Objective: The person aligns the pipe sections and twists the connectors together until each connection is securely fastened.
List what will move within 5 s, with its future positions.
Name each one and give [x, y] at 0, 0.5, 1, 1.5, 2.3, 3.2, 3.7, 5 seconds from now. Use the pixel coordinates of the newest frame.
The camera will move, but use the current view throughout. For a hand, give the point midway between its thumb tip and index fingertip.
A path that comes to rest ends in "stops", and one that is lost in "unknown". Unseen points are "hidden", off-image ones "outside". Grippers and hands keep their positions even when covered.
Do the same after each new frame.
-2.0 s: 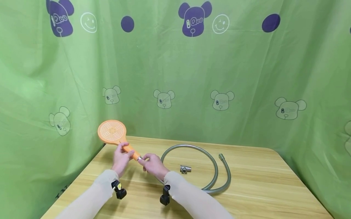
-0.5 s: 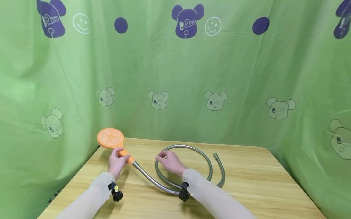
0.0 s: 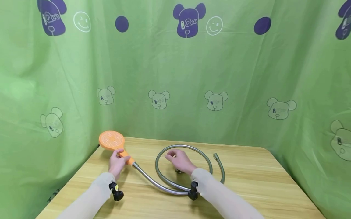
orange shower head: [114, 144] [115, 145] [117, 147] [118, 148] [118, 149] stops
left hand: [136, 153] [136, 154] [137, 155] [137, 156] [137, 156] [137, 157] [137, 158] [159, 150]
right hand: [174, 155] [182, 156] [188, 157] [194, 157] [204, 157] [215, 158] [220, 158] [226, 160]

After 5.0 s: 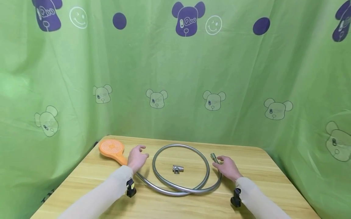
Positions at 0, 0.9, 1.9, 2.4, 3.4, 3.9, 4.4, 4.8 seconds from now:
left hand: [156, 150] [170, 152] [180, 161] [186, 166] [186, 169] stops

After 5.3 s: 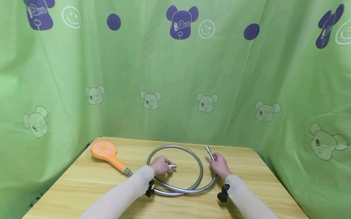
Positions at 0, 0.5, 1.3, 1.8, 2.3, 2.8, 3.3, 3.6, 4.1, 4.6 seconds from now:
small chrome valve connector: [172, 167] [170, 165] [169, 165] [168, 165] [167, 163] [168, 160] [168, 157] [169, 156] [172, 152] [175, 152]
left hand: [181, 168] [179, 168] [178, 167] [177, 166] [177, 165] [178, 162] [178, 159] [178, 157] [182, 153] [185, 152]
right hand: [218, 158] [218, 155] [220, 154] [220, 152] [218, 152] [212, 149] [205, 148] [200, 149] [198, 150] [196, 152]

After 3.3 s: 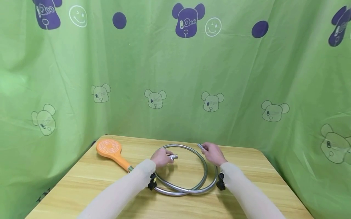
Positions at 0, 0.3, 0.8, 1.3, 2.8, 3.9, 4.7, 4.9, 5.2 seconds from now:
small chrome valve connector: [173, 157] [173, 156] [177, 152] [179, 152] stops
left hand: [183, 159] [183, 157] [186, 153] [189, 152] stops
right hand: [210, 148] [205, 149] [202, 150] [200, 152] [197, 155] [194, 156] [196, 154] stops

